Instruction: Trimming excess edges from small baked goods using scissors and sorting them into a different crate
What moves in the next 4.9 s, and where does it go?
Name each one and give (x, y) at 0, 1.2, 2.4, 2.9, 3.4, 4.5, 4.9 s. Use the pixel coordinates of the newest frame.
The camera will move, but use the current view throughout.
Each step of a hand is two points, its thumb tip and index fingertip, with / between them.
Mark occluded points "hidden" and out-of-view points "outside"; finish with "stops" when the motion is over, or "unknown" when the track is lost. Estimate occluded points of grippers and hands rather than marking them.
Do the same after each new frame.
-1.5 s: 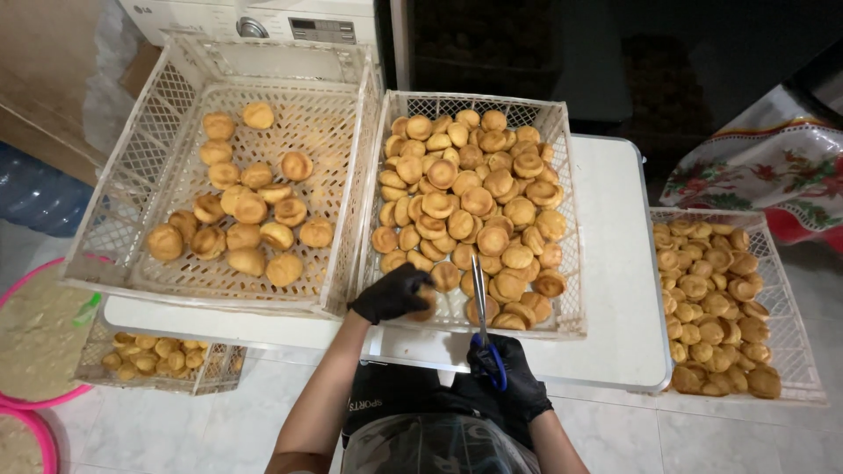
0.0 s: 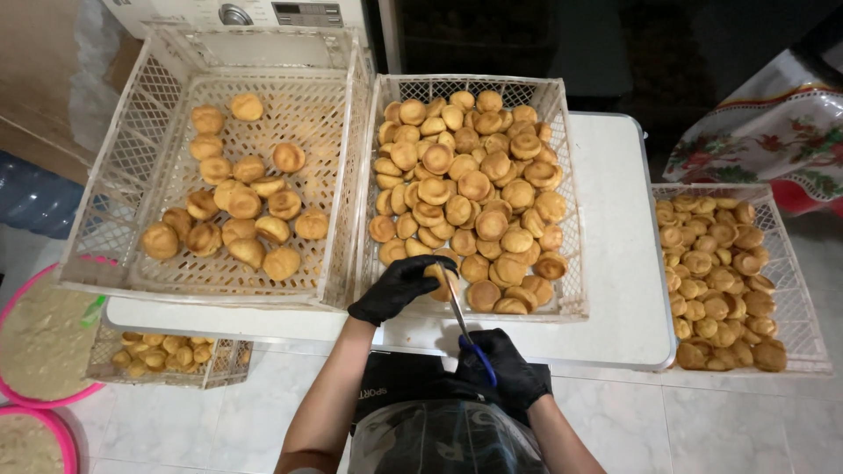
blue-handled scissors: (466, 334) (479, 321) (471, 334) (468, 339) (465, 342) (479, 323) (479, 324)
round golden pastry: (441, 278) (260, 204) stops
round golden pastry: hidden (424, 275) (424, 252) (421, 259) (440, 288) (171, 161) (171, 161)
left hand: (442, 283)/(455, 265) (427, 288)/(432, 257) (423, 251)/(426, 228) (423, 261)/(430, 241) (445, 294)/(458, 279) (418, 279)/(418, 258) (446, 270)/(444, 233)
right hand: (458, 357)/(467, 347) (463, 340)/(470, 340) (489, 339)/(470, 338) (480, 344)/(470, 344) (452, 365)/(460, 367) (468, 343)/(470, 339) (466, 336)/(472, 345)

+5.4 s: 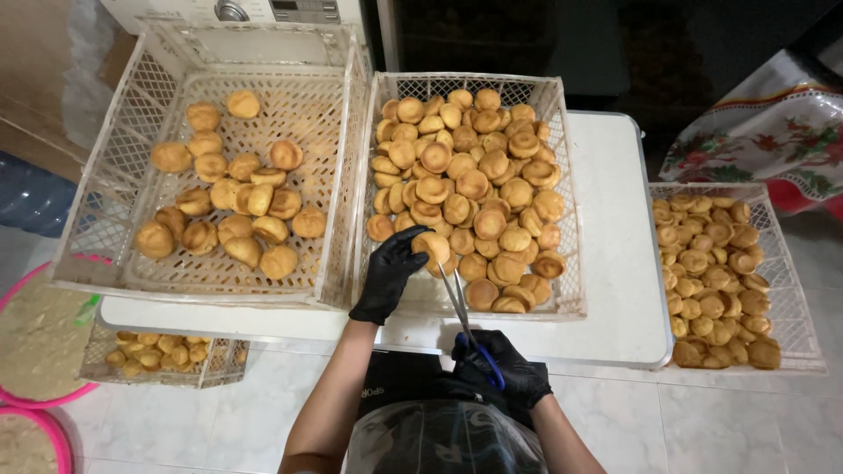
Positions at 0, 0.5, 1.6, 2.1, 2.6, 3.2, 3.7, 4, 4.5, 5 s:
blue-handled scissors: (469, 332) (466, 334) (480, 327) (475, 326) (475, 338) (469, 339) (466, 340) (493, 326) (487, 319) (490, 327)
round golden pastry: (431, 250) (439, 262) (242, 121) stops
round golden pastry: (444, 263) (444, 263) (444, 263) (435, 274) (417, 256) (432, 275) (440, 289) (331, 216) (264, 182) (264, 182)
left hand: (427, 257)/(420, 228) (437, 272)/(433, 242) (398, 296)/(393, 280) (432, 273)/(449, 256) (415, 252)/(424, 233) (438, 275)/(449, 261) (448, 297)/(460, 285) (398, 218)/(399, 200) (443, 200)/(420, 167) (442, 231)/(441, 205)
right hand: (490, 336)/(471, 332) (482, 334)/(467, 332) (463, 348)/(472, 346) (459, 355)/(463, 347) (481, 334)/(468, 338) (474, 339)/(471, 340) (455, 355)/(463, 364) (478, 344)/(477, 341) (470, 335)/(473, 340) (473, 345)/(473, 335)

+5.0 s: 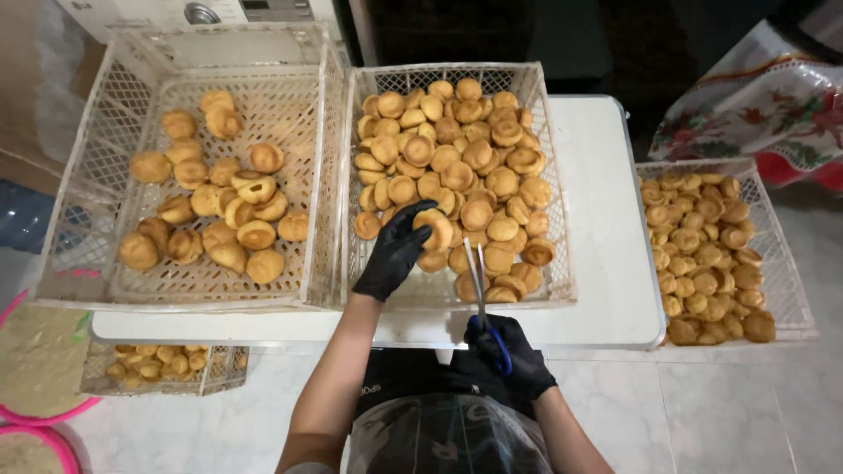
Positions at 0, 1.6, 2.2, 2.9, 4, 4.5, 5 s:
blue-handled scissors: (483, 319) (479, 315) (480, 310) (474, 310) (464, 328) (454, 335) (454, 335)
round golden pastry: (432, 229) (291, 174) (273, 173) stops
round golden pastry: hidden hidden hidden (407, 228) (407, 248) (405, 246) (417, 258)
left hand: (428, 226)/(426, 199) (417, 240)/(409, 184) (423, 249)/(420, 218) (420, 237)/(401, 220) (404, 247)/(403, 221) (399, 248)/(398, 223) (417, 261)/(413, 233)
right hand: (468, 338)/(467, 328) (467, 332)/(468, 332) (466, 324)/(470, 326) (462, 325)/(462, 325) (471, 340)/(461, 330) (457, 348)/(462, 348) (448, 352)/(443, 346)

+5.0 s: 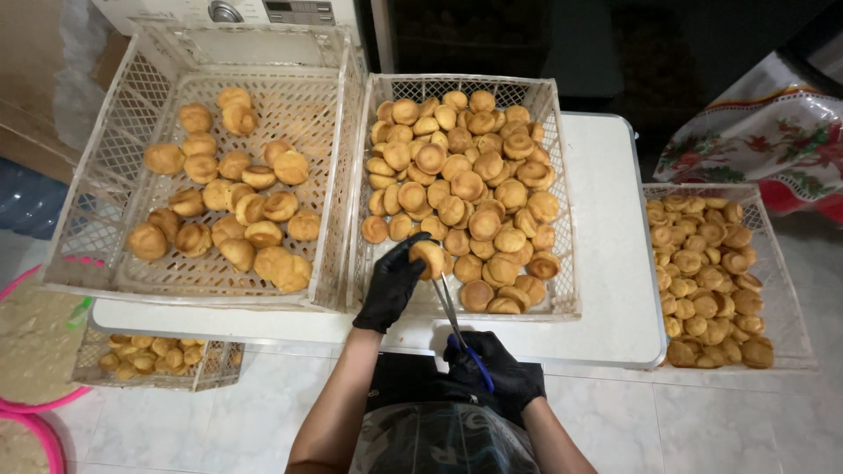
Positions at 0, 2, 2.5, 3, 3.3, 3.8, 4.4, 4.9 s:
blue-handled scissors: (460, 338) (486, 322) (470, 337) (470, 337) (468, 334) (500, 323) (504, 318) (507, 316)
round golden pastry: (427, 259) (223, 144) stops
round golden pastry: hidden (435, 246) (426, 247) (457, 273) (457, 283) (267, 256) stops
round golden pastry: hidden hidden hidden hidden hidden hidden (479, 297) (478, 260)
left hand: (427, 262)/(425, 235) (436, 238)/(438, 212) (420, 240)/(422, 214) (450, 271)/(456, 249) (449, 282)/(457, 262) (480, 289)/(495, 256) (479, 308)/(477, 287) (477, 263)/(481, 236)
right hand: (454, 354)/(449, 349) (487, 326)/(481, 330) (465, 354)/(460, 353) (467, 357)/(471, 336) (458, 349)/(469, 357) (488, 335)/(483, 335) stops

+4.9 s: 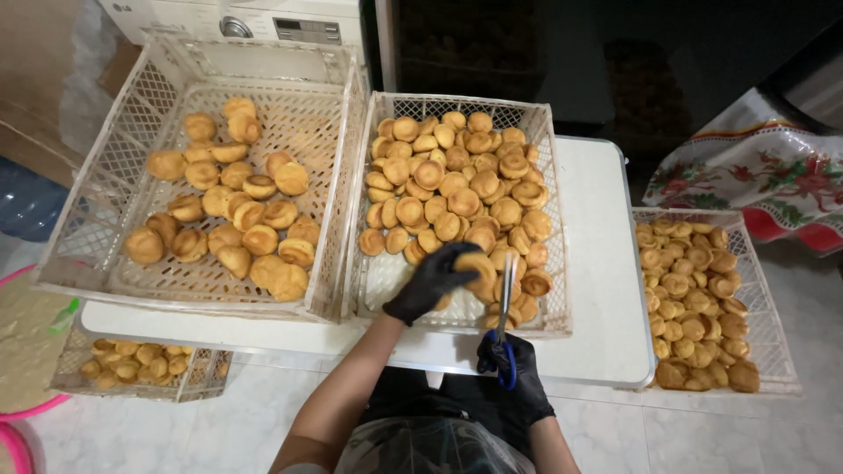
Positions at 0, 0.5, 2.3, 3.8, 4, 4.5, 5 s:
blue-handled scissors: (502, 329) (476, 342) (496, 332) (491, 332) (486, 341) (472, 349) (471, 344)
round golden pastry: (476, 273) (435, 251) (341, 205) (263, 242) stops
round golden pastry: (440, 300) (440, 300) (440, 300) (449, 302) (445, 262) (435, 260) (458, 293)
left hand: (475, 276)/(479, 249) (432, 252)/(433, 227) (434, 237)/(418, 207) (458, 306)/(465, 282) (446, 262)/(438, 238) (436, 263)/(436, 235) (458, 297)/(466, 271)
right hand: (486, 346)/(483, 347) (472, 367)/(462, 351) (486, 344)/(476, 346) (478, 343)/(476, 343) (483, 348)/(479, 352) (470, 371)/(466, 354) (461, 361)/(464, 364)

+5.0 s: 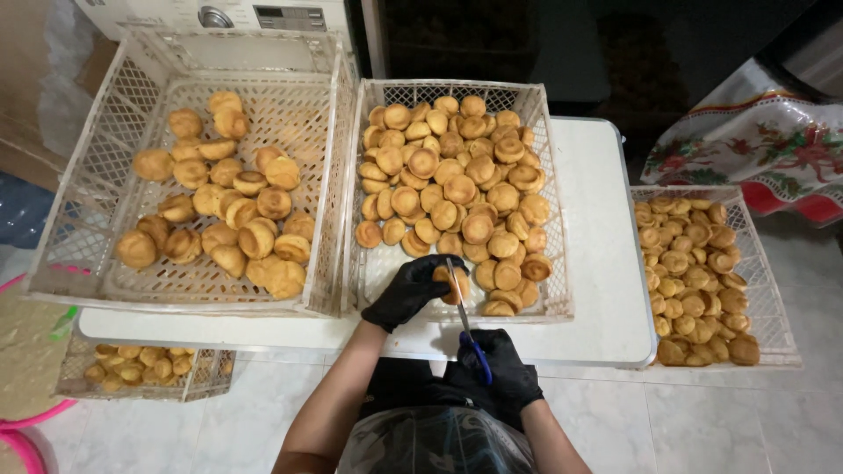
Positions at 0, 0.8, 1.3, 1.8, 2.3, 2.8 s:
blue-handled scissors: (468, 332) (517, 317) (509, 313) (505, 314) (469, 337) (464, 340)
round golden pastry: (452, 282) (145, 202) stops
round golden pastry: hidden hidden (493, 283) (438, 254) (421, 249) (420, 250)
left hand: (452, 286)/(459, 259) (503, 296)/(517, 269) (489, 293)/(504, 257) (444, 253)/(449, 231) (422, 248)/(421, 224) (417, 250)/(417, 227)
right hand: (458, 349)/(462, 352) (501, 326)/(492, 338) (494, 324)/(490, 331) (488, 321)/(483, 333) (461, 355)/(461, 341) (464, 362)/(467, 343)

